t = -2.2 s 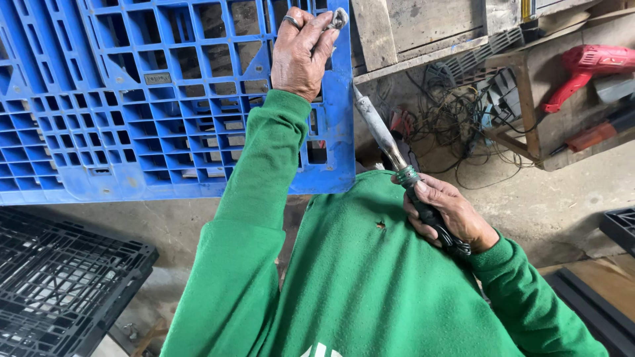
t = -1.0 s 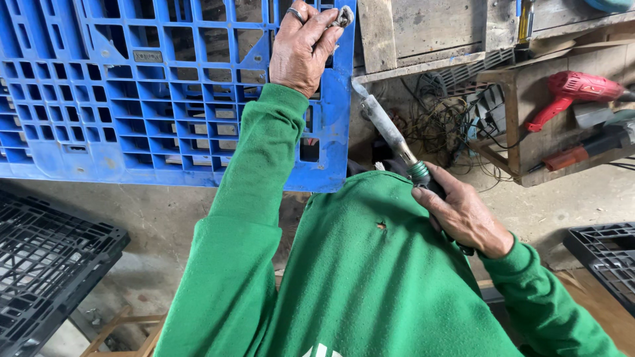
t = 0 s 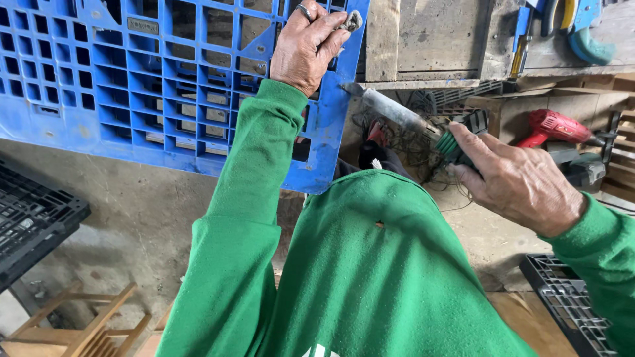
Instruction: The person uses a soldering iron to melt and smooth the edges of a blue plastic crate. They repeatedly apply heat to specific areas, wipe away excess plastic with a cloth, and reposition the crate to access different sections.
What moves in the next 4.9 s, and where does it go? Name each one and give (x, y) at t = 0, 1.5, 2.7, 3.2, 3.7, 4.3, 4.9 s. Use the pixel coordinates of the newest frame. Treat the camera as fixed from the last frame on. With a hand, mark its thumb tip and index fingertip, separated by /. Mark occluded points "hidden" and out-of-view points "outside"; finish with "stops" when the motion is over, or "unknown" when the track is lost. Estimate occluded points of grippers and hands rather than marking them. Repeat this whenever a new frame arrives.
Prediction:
green-handled soldering iron: (442, 139) (427, 145) (400, 154) (397, 157) (405, 149) (410, 174) (417, 162)
small grey cloth wad: (353, 21) (347, 17) (348, 16) (343, 20) (341, 17) stops
left hand: (346, 35)/(343, 17) (341, 32)/(338, 13) stops
right hand: (453, 175)/(456, 122) (436, 178)/(441, 127) (401, 182)/(416, 140) (400, 182)/(415, 139) (407, 178)/(423, 133) (412, 202)/(422, 158) (418, 191)/(432, 146)

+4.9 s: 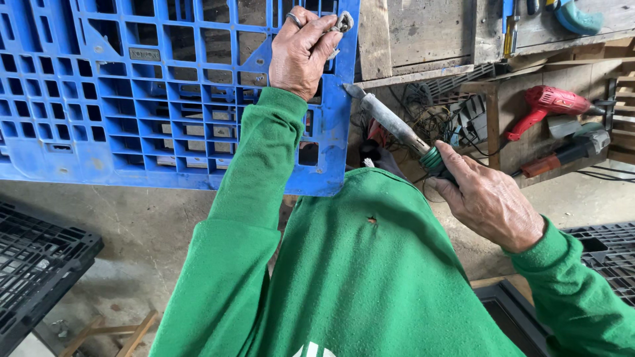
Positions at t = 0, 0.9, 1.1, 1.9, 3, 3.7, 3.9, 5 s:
green-handled soldering iron: (429, 157) (422, 146) (425, 140) (425, 143) (422, 162) (411, 174) (418, 181) (470, 114)
small grey cloth wad: (344, 22) (343, 24) (345, 23) (343, 22) (351, 26) (349, 23) (352, 25) (357, 25)
left hand: (340, 36)/(335, 17) (337, 34)/(335, 17) (338, 36)/(335, 19) (337, 35)/(336, 19) (343, 38)/(349, 20) stops
right hand: (432, 185)/(442, 140) (429, 171)/(435, 127) (431, 168)/(438, 122) (433, 172)/(440, 126) (442, 171)/(418, 179) (434, 187)/(404, 183) (425, 205)/(422, 179) (486, 143)/(479, 97)

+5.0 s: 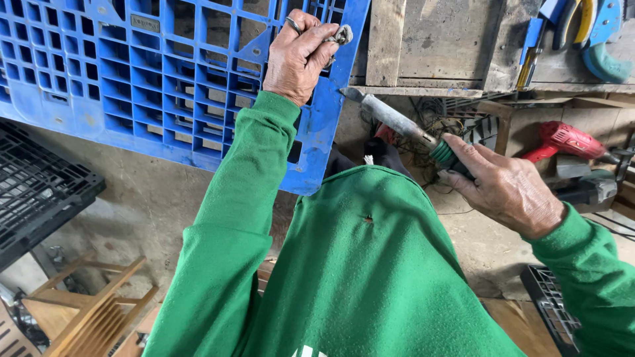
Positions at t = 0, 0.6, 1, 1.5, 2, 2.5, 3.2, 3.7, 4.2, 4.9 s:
green-handled soldering iron: (438, 149) (423, 151) (411, 154) (400, 198) (399, 197) (409, 197) (429, 207) (433, 190) (397, 173) (407, 169)
small grey cloth wad: (342, 35) (341, 30) (338, 31) (334, 71) (325, 57) (333, 83) (341, 87) (337, 93) (271, 114) (272, 111)
left hand: (335, 46)/(336, 28) (332, 43)/(331, 26) (333, 46)/(340, 21) (333, 69)/(336, 59) (327, 65)/(329, 54) (322, 85)/(337, 73) (334, 88)/(339, 90) (335, 102)/(334, 88) (282, 109)/(277, 99) (285, 98)/(274, 91)
right hand: (447, 181)/(449, 133) (432, 187)/(437, 133) (412, 189)/(425, 148) (392, 222)/(403, 193) (390, 223)/(402, 194) (400, 220)/(412, 191) (421, 232)/(429, 205) (434, 211)/(427, 186) (420, 183)/(398, 189) (418, 192)/(395, 179)

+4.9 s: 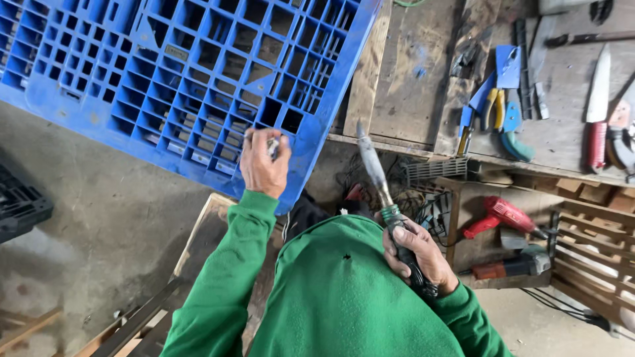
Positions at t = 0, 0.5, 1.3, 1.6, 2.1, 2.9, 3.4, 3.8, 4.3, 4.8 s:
blue plastic crate: (179, 69) (165, 30) (157, 60) (125, 111) outside stops
green-handled soldering iron: (389, 208) (398, 218) (392, 219) (416, 208) (401, 191) (530, 149) (562, 149) (570, 162) (567, 147) (562, 90)
small grey cloth wad: (273, 147) hidden hidden hidden (143, 177) (297, 188) (447, 60) outside outside outside
left hand: (286, 138)/(278, 130) (343, 71)/(319, 44) (243, 131)/(225, 108) (228, 149)/(201, 121) (153, 193)/(150, 170) (295, 196)/(300, 190) (442, 80)/(448, 60) outside (475, 86)/(470, 64) (297, 77)/(281, 58)
right hand: (399, 228)/(378, 217) (394, 235)/(384, 217) (384, 231)/(377, 219) (392, 232)/(383, 211) (372, 225)/(364, 207) (520, 162)/(558, 142) (562, 149)/(605, 124) (578, 157)/(616, 129) (593, 141)/outside outside

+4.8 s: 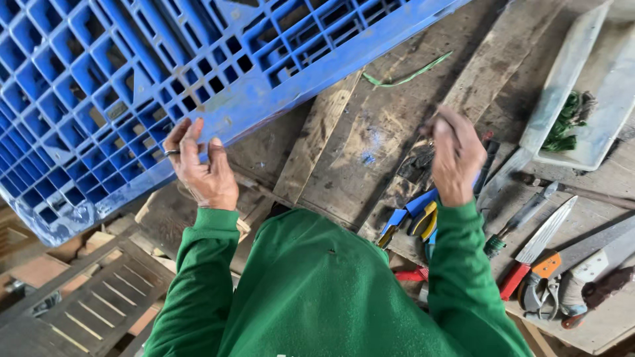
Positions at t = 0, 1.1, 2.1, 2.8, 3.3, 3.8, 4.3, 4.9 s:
blue plastic crate: (149, 69) (95, 57) (145, 50) (186, 24) (205, 45) (165, 69) (133, 89) (116, 93)
dark wooden chair: (139, 258) (139, 258) (139, 258) (139, 258) (139, 258) (139, 258) (118, 238) (96, 251)
left hand: (215, 141)/(203, 122) (197, 130)/(174, 105) (40, 119)/(38, 93) (203, 88)/(171, 52) (203, 80)/(182, 47) (164, 98)/(156, 80) (190, 224)/(192, 215) (191, 212)/(194, 203)
right hand: (445, 125)/(442, 110) (337, 39)/(334, 39) (189, 134)/(187, 133) (375, 91)/(386, 88) (374, 92)/(373, 88) unknown

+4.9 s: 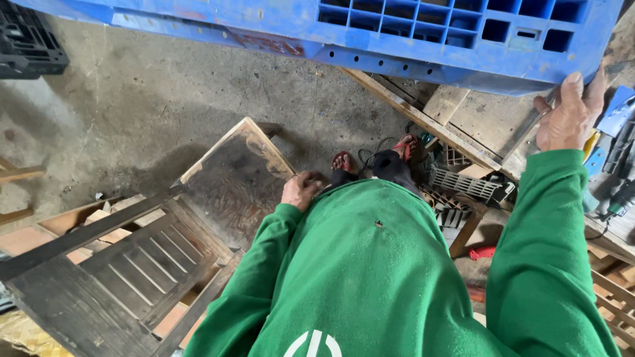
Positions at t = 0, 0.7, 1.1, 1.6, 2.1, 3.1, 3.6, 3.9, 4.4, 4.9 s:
blue plastic crate: (337, 25) outside outside outside stops
green-handled soldering iron: outside outside outside (623, 192) (594, 228) (545, 249) (536, 278) (587, 284) outside (596, 206)
dark wooden chair: (203, 223) (242, 153) stops
left hand: (320, 183)/(317, 174) (501, 110)/(539, 66) (534, 123)/(560, 72) (521, 102)/(564, 61) (515, 98)/(554, 59) (509, 107)/(561, 57) (516, 95)/(549, 49) (516, 95)/(553, 45) (509, 100)/(555, 44) (524, 96)/(571, 46)
right hand: (574, 74)/(595, 53) (548, 92)/(580, 71) (605, 186)/(625, 174) (609, 195)/(621, 197) (572, 245)/(586, 239) (518, 259)/(537, 257) (509, 290)/(532, 293) (536, 307)/(573, 311) (603, 284)/outside (595, 239)/(621, 208)

